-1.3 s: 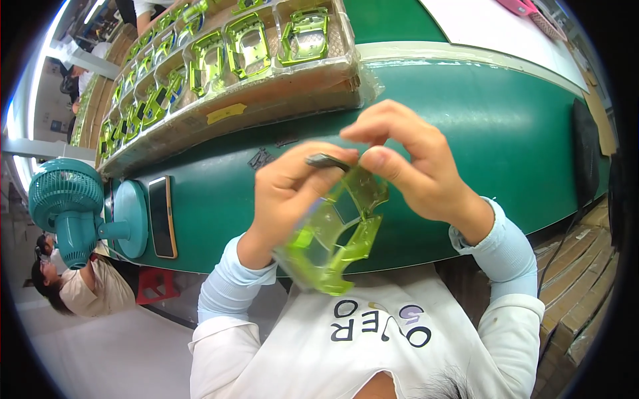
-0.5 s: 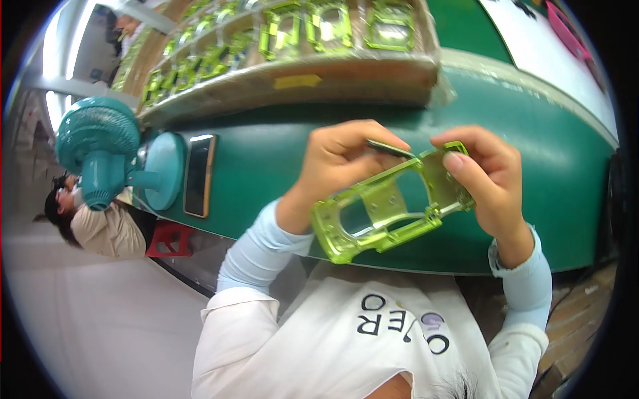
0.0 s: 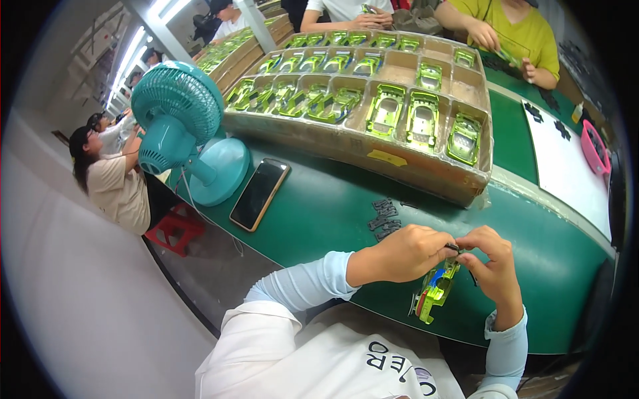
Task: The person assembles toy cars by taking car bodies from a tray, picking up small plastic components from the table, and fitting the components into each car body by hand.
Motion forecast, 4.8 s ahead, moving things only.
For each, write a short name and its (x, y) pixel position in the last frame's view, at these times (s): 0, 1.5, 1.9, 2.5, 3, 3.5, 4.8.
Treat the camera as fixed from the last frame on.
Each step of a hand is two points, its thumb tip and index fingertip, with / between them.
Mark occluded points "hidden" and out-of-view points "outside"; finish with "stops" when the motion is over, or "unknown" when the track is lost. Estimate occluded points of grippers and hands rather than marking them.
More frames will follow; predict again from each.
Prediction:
green toy car body: (437, 284) (451, 296) (465, 281) (426, 193) (433, 218) (440, 262) (431, 281)
small black plastic piece: hidden hidden hidden (477, 272) (497, 228) (485, 235) (444, 263)
left hand: (447, 257)/(449, 247) (450, 261)/(446, 255) (456, 259)/(461, 240) (403, 187)/(442, 195) (408, 185)/(451, 214) (443, 233)/(463, 252) (449, 244)/(461, 275)
right hand: (460, 259)/(460, 245) (466, 258)/(468, 254) (481, 238)/(483, 237) (484, 251)/(486, 239) (494, 234)/(492, 218) (495, 248)/(490, 237) (451, 269)/(459, 264)

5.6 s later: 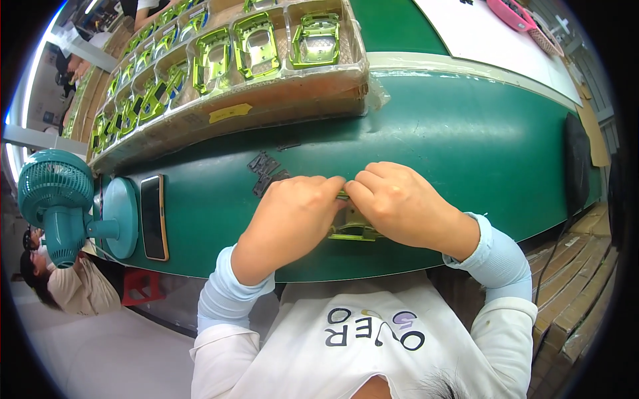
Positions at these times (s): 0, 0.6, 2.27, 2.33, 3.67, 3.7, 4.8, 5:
green toy car body: (351, 217) (359, 212) (367, 212) (373, 212) (383, 254) (381, 254) (319, 149) (350, 150)
left hand: (337, 204)/(327, 202) (337, 195)/(336, 187) (338, 183)/(339, 179) (337, 185)/(342, 177) (345, 212)/(358, 197) (345, 215)/(358, 199) (328, 162)/(347, 184) (316, 153)/(315, 155)
right hand: (366, 203)/(367, 201) (367, 197)/(375, 189) (378, 195)/(381, 193) (386, 179)/(383, 183) (370, 207)/(371, 193) (370, 205)/(371, 191) (369, 176)/(393, 94) (386, 206)/(359, 104)

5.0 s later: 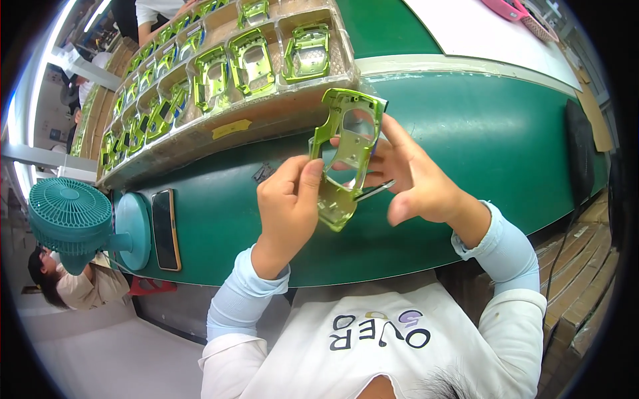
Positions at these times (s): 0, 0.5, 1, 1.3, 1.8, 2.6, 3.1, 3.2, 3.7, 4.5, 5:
green toy car body: (346, 158) (360, 161) (363, 166) (363, 168) (324, 169) (326, 170) (345, 198) (340, 185) (276, 55) outside outside
left hand: (314, 162)/(315, 164) (366, 205)/(323, 137) (347, 193)/(325, 140) (343, 198)/(331, 151) (309, 204)/(352, 152) (281, 157)/(353, 159) (332, 179)/(366, 187) (326, 182)/(362, 176) (269, 65)/(269, 52) outside/(299, 0) (199, 54)/(186, 51)
right hand: (380, 210)/(352, 112) (382, 140)/(351, 127) (376, 179)/(342, 133) (377, 176)/(335, 138) (377, 158)/(344, 132) (374, 167)/(348, 141) (354, 163)/(341, 133) (376, 132)/(372, 95) outside (353, 261)/(334, 258) (329, 222)/(313, 219)

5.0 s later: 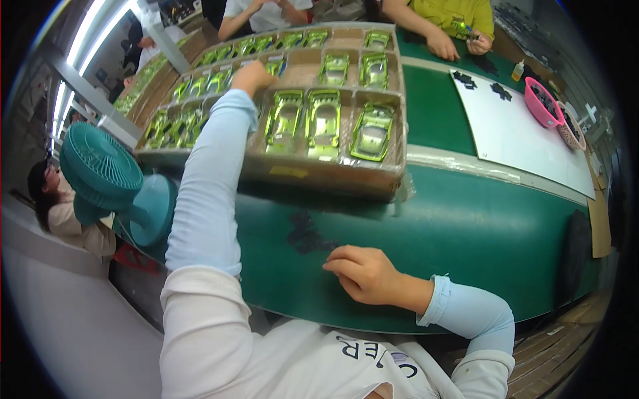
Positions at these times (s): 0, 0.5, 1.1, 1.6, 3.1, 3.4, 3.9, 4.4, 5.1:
green toy car body: (270, 69) (250, 29) (318, 185) (376, 230) (393, 223) (388, 222) (374, 211) (383, 230) (373, 266)
small black plastic piece: hidden (327, 210) (391, 186) (456, 176) hidden hidden hidden hidden hidden
left hand: (273, 79)/(261, 70) (257, 25)/(242, 38) (256, 169)/(330, 173) (341, 209)/(377, 221) (383, 230)/(389, 210) (375, 222)/(386, 213) (338, 189)/(372, 218) (382, 242)/(368, 180) (359, 235)/(367, 225)
right hand: (341, 273)/(331, 267) (342, 230)/(338, 217) (394, 189)/(389, 180) (463, 185)/(461, 164) (395, 223)/(396, 226) (387, 229)/(396, 223) (385, 244)/(388, 233) (396, 220)/(382, 228) (360, 272)/(370, 266)

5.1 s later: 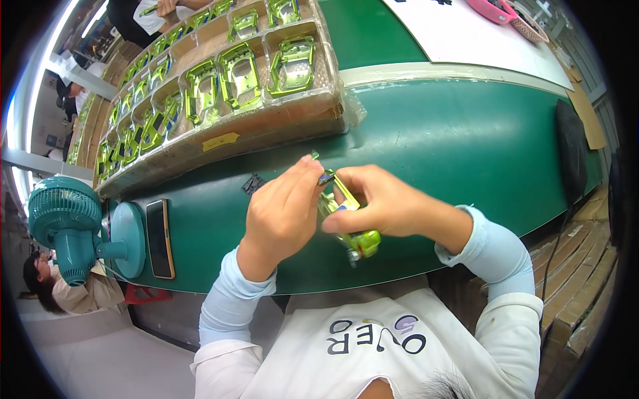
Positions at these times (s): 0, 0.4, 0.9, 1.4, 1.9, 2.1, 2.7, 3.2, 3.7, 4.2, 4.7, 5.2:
green toy car body: (344, 211) (343, 236) (356, 243) (343, 237) (350, 209) (347, 207) (194, 239) (192, 245) (192, 233) (188, 233) (182, 240) (183, 239)
bunch of black plastic parts: outside outside outside outside outside outside outside (386, 0) (428, 99) (349, 177) (363, 183) (363, 183)
bunch of black plastic parts: outside outside outside outside outside outside outside outside outside outside (432, 2) (432, 11)
left hand: (314, 183)/(316, 167) (331, 194)/(331, 181) (331, 202)/(332, 190) (337, 197)/(330, 187) (334, 198)/(320, 180) (300, 194)/(357, 176) (173, 248)/(190, 225) (171, 256)/(184, 235) (172, 243)/(193, 219) (169, 243)/(190, 221) (167, 248)/(183, 229) (170, 245)/(187, 230)
right hand: (326, 222)/(340, 213) (345, 189)/(341, 175) (340, 195)/(348, 185) (350, 171)/(343, 149) (349, 158)/(348, 162) (347, 160)/(340, 153) (404, 21)/(412, 12) (380, 5)/(380, 0) (430, 111)/(422, 95) (361, 194)/(351, 182) (435, 7)/outside (432, 14)/(428, 8)

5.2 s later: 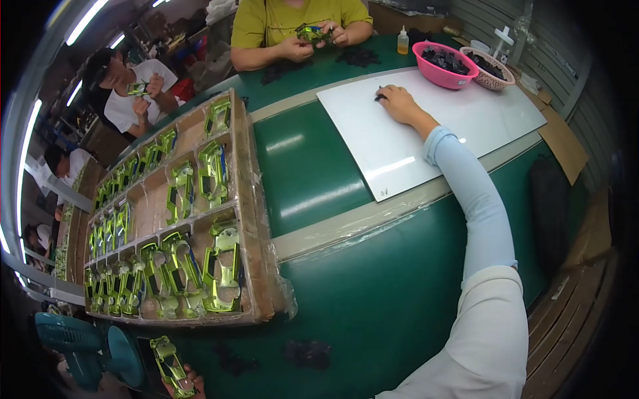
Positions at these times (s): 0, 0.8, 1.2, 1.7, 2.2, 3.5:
green toy car body: (172, 366) (178, 364) (177, 364) (275, 369) (289, 378) (292, 362)
bunch of black plastic parts: (382, 96) (349, 331) (336, 339) stops
small black plastic piece: hidden hidden (319, 329) (324, 316) (296, 363) (290, 354)
left hand: (162, 371)/(174, 358) (163, 370)/(177, 351) (161, 372)/(173, 346) (237, 354)/(294, 355) (268, 354)/(317, 373) (324, 390)/(299, 350)
right hand: (382, 101)/(378, 93) (384, 316)/(362, 315) (325, 325)/(322, 316) (338, 317)/(324, 306) (304, 366)/(299, 356) (306, 358)/(307, 357)

